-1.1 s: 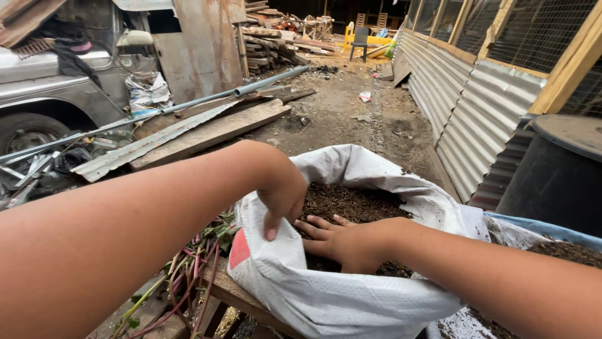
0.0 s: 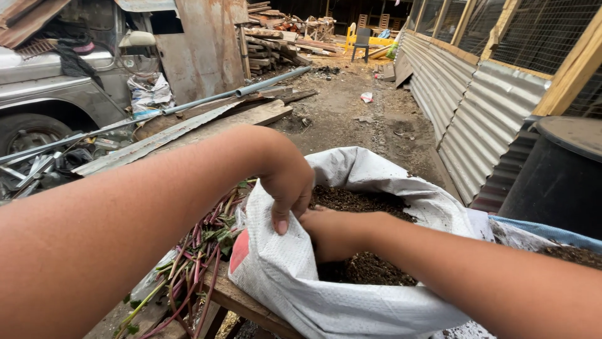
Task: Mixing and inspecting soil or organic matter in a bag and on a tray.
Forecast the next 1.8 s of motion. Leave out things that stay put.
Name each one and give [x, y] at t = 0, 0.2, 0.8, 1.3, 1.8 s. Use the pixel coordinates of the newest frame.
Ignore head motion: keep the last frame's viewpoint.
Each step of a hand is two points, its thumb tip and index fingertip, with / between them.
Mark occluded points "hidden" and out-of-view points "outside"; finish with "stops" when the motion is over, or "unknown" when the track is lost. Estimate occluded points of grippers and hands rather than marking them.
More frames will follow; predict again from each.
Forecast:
left hand: [277, 234]/[293, 224] [284, 229]/[286, 222] [336, 301]/[346, 264] [339, 294]/[334, 280] [343, 237]/[329, 214]
right hand: [299, 264]/[273, 230] [330, 252]/[308, 219] [381, 291]/[353, 220] [381, 288]/[364, 226] [380, 280]/[361, 226]

